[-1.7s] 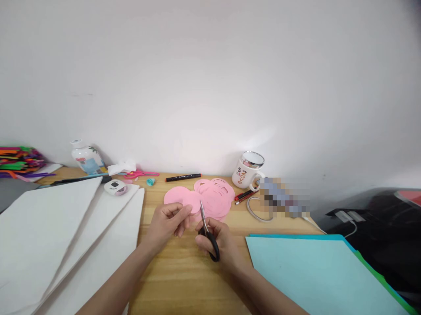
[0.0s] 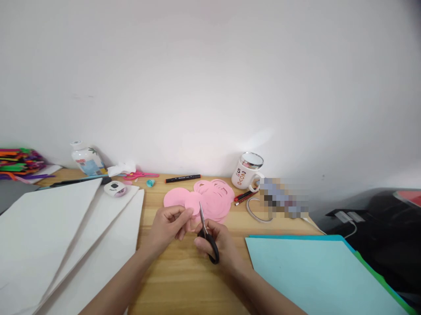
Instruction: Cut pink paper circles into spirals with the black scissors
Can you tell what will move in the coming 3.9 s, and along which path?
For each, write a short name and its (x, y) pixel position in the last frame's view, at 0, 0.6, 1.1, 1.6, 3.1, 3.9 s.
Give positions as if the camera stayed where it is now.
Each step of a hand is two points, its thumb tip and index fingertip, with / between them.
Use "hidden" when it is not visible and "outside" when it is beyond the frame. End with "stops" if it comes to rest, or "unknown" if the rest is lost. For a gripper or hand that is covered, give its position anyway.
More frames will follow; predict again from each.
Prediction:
left hand: (193, 209)/(187, 230) (203, 218)/(193, 238) (199, 216)/(194, 234) (194, 213)/(188, 233) (195, 212)/(189, 235) (194, 211)/(188, 231)

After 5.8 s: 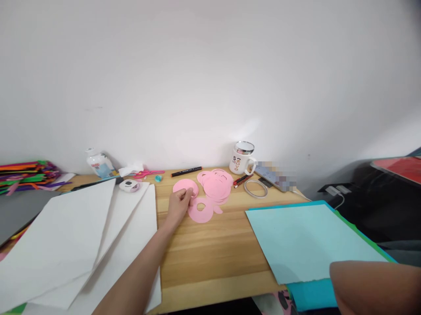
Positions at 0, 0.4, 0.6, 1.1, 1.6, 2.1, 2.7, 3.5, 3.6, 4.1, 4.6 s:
black scissors: hidden hidden hidden hidden (271, 170) (212, 201) (239, 150) (225, 216) (209, 269) (212, 198) (211, 193)
pink paper spiral: (201, 210) (201, 210) (203, 210) (203, 210) (203, 217) (202, 221) (218, 172) (218, 181) stops
left hand: (194, 188)/(194, 200) (197, 191)/(195, 205) (207, 206)/(204, 215) (204, 207)/(202, 203) (201, 210)/(203, 201) (204, 208)/(206, 197) (189, 197)/(188, 193) (184, 193)/(186, 200) (184, 194)/(186, 199) (185, 192)/(182, 190) (180, 185)/(178, 187)

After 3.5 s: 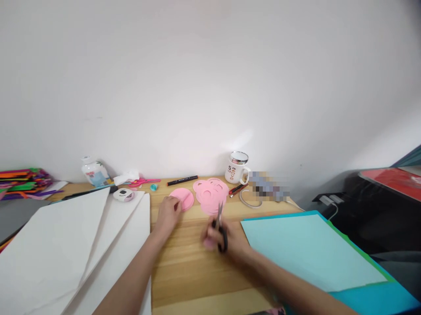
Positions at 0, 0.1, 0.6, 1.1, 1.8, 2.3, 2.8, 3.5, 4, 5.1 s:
black scissors: (219, 227) (202, 285) (207, 208) (206, 203) (210, 194) (209, 195) (203, 215) (207, 221) stops
pink paper circle: (183, 198) (182, 198) (183, 199) (183, 197) (192, 192) (186, 191) (181, 189) (190, 195) (190, 196) (192, 200)
left hand: (180, 203)/(181, 211) (179, 204)/(181, 209) (181, 202)/(178, 200) (176, 195)/(174, 197) (187, 195)/(183, 196) (191, 198)/(194, 213) (188, 197)/(190, 213) (199, 205)/(196, 216) (199, 205)/(197, 213) (202, 207)/(201, 212)
right hand: (209, 235)/(209, 234) (200, 301)/(197, 291) (201, 202)/(203, 203) (198, 205)/(200, 203) (198, 200)/(200, 191) (201, 198)/(199, 197) (197, 227)/(196, 215) (199, 229)/(200, 223) (199, 228)/(200, 222) (197, 229)/(203, 219)

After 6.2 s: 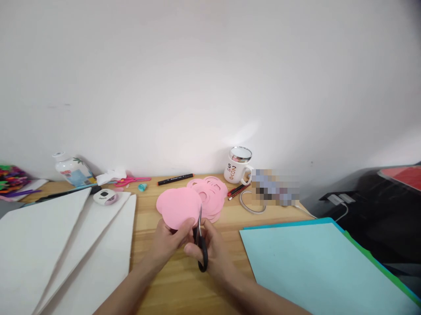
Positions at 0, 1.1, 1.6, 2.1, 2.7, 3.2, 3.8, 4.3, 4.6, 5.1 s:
left hand: (193, 220)/(189, 233) (190, 215)/(182, 241) (195, 222)/(191, 229) (193, 220)/(188, 231) (193, 220)/(190, 222) (193, 220)/(189, 222) (189, 216)/(179, 238) (192, 219)/(188, 217) (190, 219)/(186, 220) (188, 217)/(177, 234)
right hand: (183, 251)/(194, 234) (183, 248)/(192, 237) (185, 250)/(195, 234) (186, 245)/(194, 234) (184, 248)/(193, 234) (187, 245)/(193, 232) (187, 243)/(193, 235) (188, 247)/(192, 233) (187, 244)/(192, 234) (187, 242)/(194, 235)

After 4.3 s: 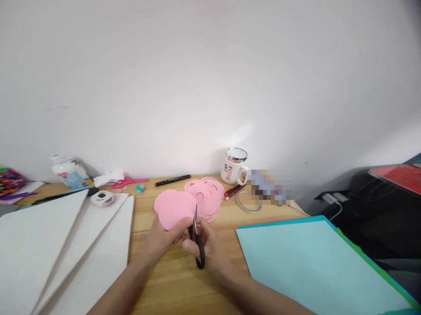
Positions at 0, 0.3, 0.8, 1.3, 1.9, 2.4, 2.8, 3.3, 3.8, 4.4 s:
left hand: (188, 219)/(185, 217) (187, 219)/(183, 220) (185, 217)/(174, 234) (190, 218)/(180, 231) (189, 219)/(180, 230) (185, 214)/(173, 236) (189, 219)/(179, 231) (189, 219)/(179, 231) (185, 216)/(172, 237) (190, 221)/(185, 220)

